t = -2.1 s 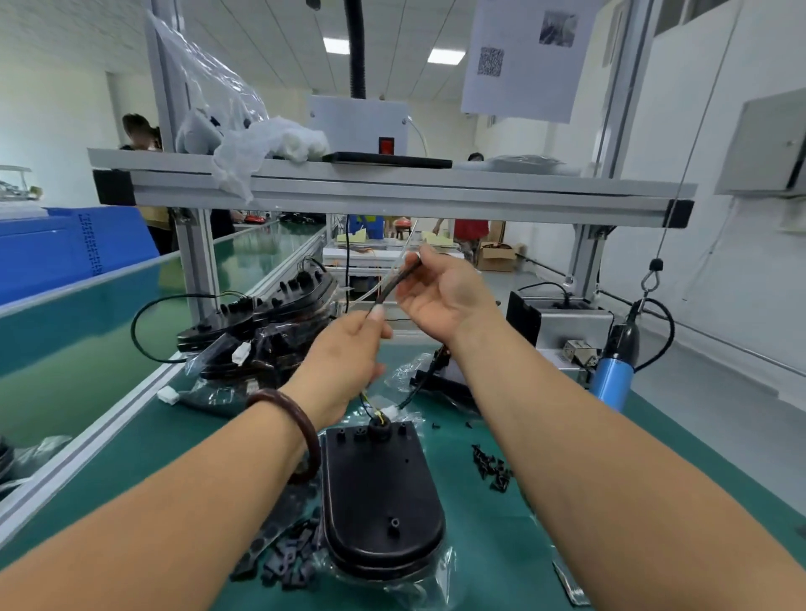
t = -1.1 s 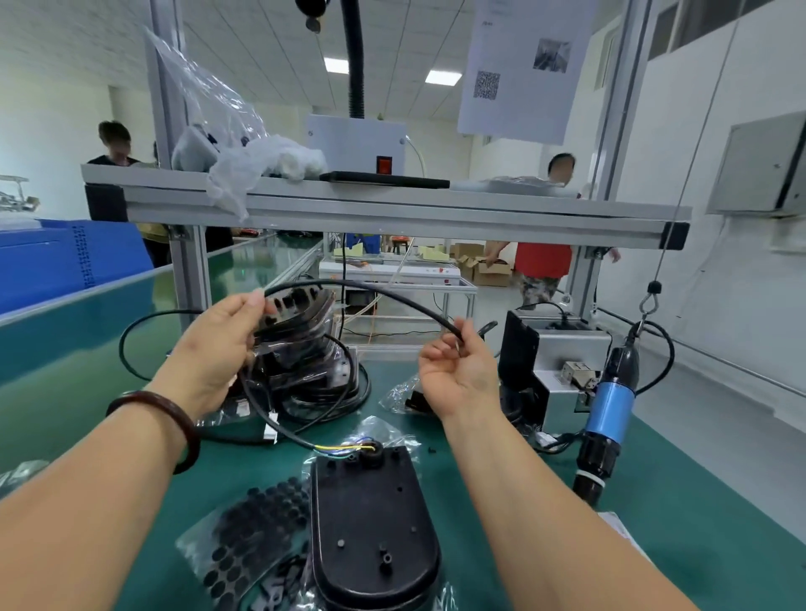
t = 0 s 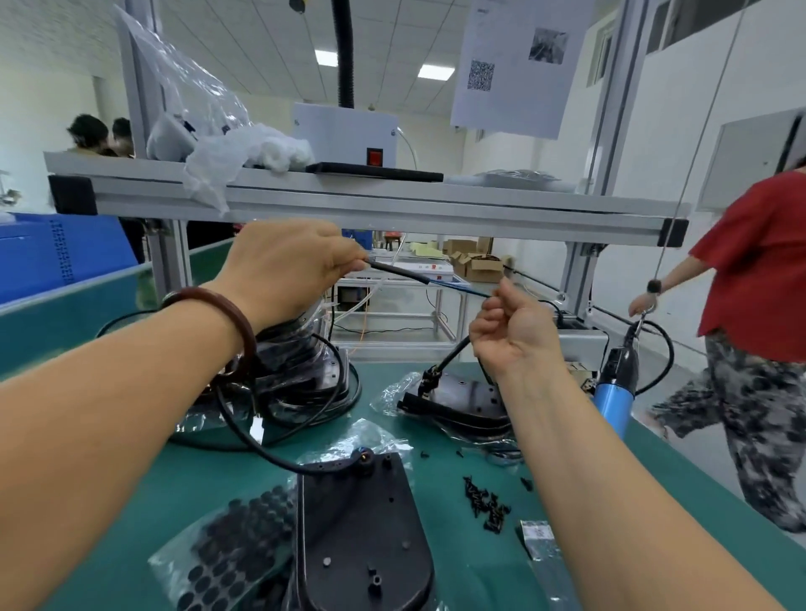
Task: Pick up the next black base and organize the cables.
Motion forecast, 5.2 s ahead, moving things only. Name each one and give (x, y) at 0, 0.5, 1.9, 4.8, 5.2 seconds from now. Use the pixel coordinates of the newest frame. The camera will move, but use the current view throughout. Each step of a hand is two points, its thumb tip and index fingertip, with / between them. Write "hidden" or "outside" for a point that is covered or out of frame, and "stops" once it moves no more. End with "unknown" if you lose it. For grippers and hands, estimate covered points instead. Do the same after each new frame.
black cable with white connector: (371, 265) (298, 363) (386, 438) hidden hidden
left hand: (365, 257)/(361, 255) (342, 527)/(339, 486) (395, 413)/(393, 415) unknown
right hand: (493, 282)/(495, 289) (433, 370)/(435, 365) (383, 419)/(385, 419) (261, 480)/(245, 475) unknown

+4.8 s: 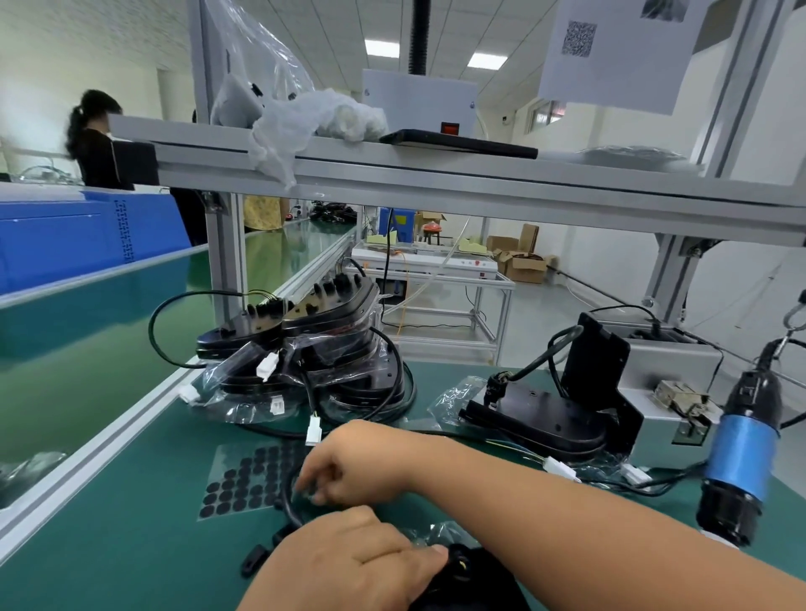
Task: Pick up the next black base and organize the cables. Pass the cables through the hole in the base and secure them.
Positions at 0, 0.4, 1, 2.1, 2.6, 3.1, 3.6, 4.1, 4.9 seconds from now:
black cable with white connector: hidden hidden hidden (328, 487) (327, 492) (333, 494) (332, 494) (345, 492) (326, 495)
small black cable clamp: hidden hidden hidden (417, 532) (422, 532) (421, 544) (424, 578) (427, 581) (446, 583)

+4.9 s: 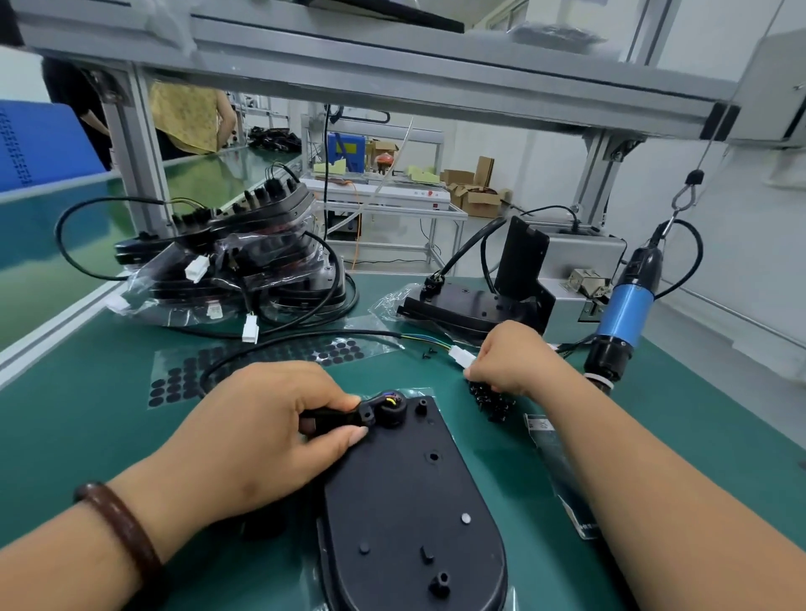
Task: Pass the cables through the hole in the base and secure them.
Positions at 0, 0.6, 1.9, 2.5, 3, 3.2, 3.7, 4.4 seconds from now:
black cable with white connector: (252, 349) (250, 347) (268, 342) (276, 343) (275, 342) (257, 346) (266, 337) (285, 331)
small black cable clamp: (366, 413) (360, 401) (355, 397) (354, 392) (354, 396) (353, 398) (347, 393) (350, 391)
small black screw: hidden (396, 341) (355, 391) (355, 385) hidden hidden hidden hidden
left hand: (365, 435)/(360, 417) (367, 414)/(355, 393) (354, 395)/(346, 397) (346, 390)/(343, 386) (349, 398)/(342, 389) (350, 398)/(346, 396) (348, 394)/(346, 398) (353, 391)/(352, 387)
right hand: (470, 371)/(486, 373) (399, 345)/(402, 349) (361, 385)/(364, 389) (364, 381)/(362, 386) (367, 384)/(368, 391) (359, 384)/(362, 393) (350, 397)/(365, 400) (356, 382)/(351, 393)

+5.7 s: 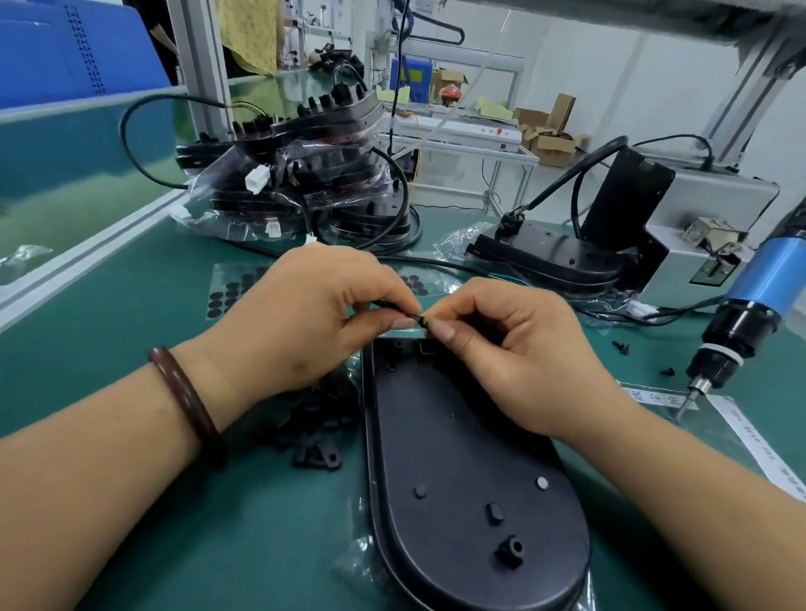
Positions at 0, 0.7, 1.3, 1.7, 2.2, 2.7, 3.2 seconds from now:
black cable with white connector: (388, 259) (380, 268) (379, 263) (376, 264) (330, 260) (339, 255) (344, 255)
small black cable clamp: (418, 321) (419, 331) (419, 330) (419, 331) (425, 334) (431, 336) (437, 339)
left hand: (414, 319)/(425, 311) (409, 325)/(424, 321) (409, 331)/(422, 329) (407, 332)/(419, 330) (450, 352)/(448, 322) (442, 352)/(434, 338) (447, 350)/(432, 334)
right hand: (433, 326)/(428, 331) (430, 330)/(432, 336) (438, 334)/(426, 339) (439, 340)/(438, 345) (447, 357)/(441, 363) (441, 350)/(434, 356) (741, 235)/(769, 281)

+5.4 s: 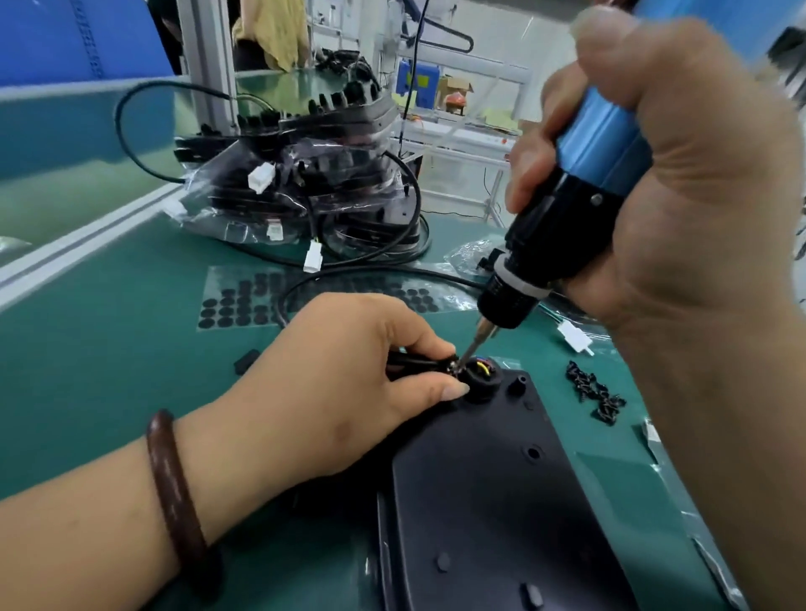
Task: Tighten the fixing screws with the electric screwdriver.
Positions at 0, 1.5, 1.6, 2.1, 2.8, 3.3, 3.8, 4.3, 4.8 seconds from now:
black oval plastic base: hidden hidden hidden (493, 510) (498, 524) (500, 535) (500, 533) (496, 521) (372, 510)
black cable with white connector: hidden hidden hidden (323, 270) (380, 274) (375, 284) (379, 283) (326, 273) (331, 258)
small black screw: (455, 369) hidden hidden hidden (441, 357) (449, 353) (449, 358) hidden hidden
blue and black electric screwdriver: hidden hidden hidden (606, 69) (622, 110) (623, 128) (605, 126) (548, 76) (580, 54)

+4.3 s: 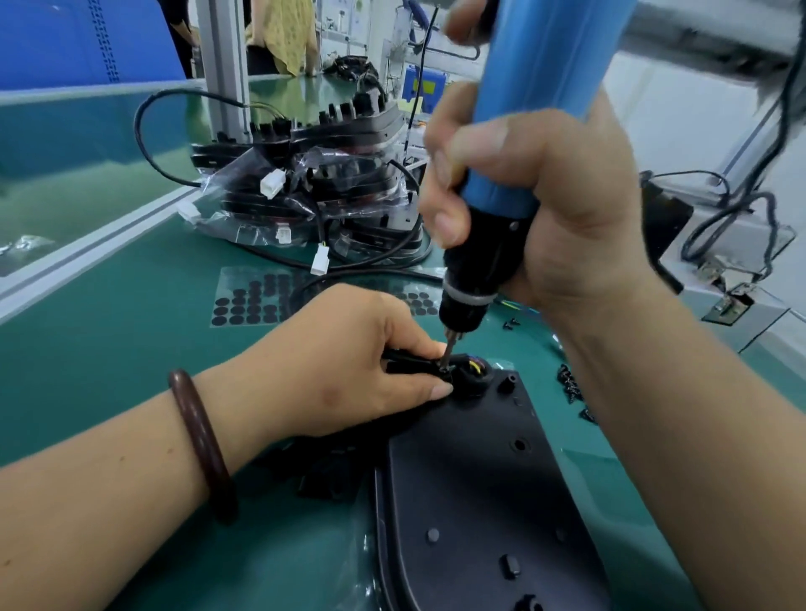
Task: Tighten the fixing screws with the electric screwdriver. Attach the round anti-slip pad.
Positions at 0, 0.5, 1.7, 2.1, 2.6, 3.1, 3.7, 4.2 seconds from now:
black oval plastic base: (485, 504) (372, 489) (484, 504) stops
black cable with white connector: (334, 275) (340, 261) (321, 271) (316, 279) (293, 292) (304, 276) (386, 261) (386, 261)
small black cable clamp: (445, 372) hidden (464, 389) stops
blue and black electric screwdriver: (529, 113) (554, 99) (754, 312) (800, 333) (778, 338) outside outside outside
left hand: (451, 392)/(451, 363) (454, 404)/(472, 367) (474, 355)/(473, 364) (482, 355)/(494, 356) (484, 362)/(470, 373) (492, 373)/(500, 374) (427, 305)/(390, 335) (425, 306)/(417, 293)
right hand: (433, 177)/(442, 101) (463, 166)/(434, 84) (685, 301)/(701, 289) (757, 302)/(755, 306) outside/(784, 304) outside (486, 283)/(471, 271) (426, 311)/(425, 308)

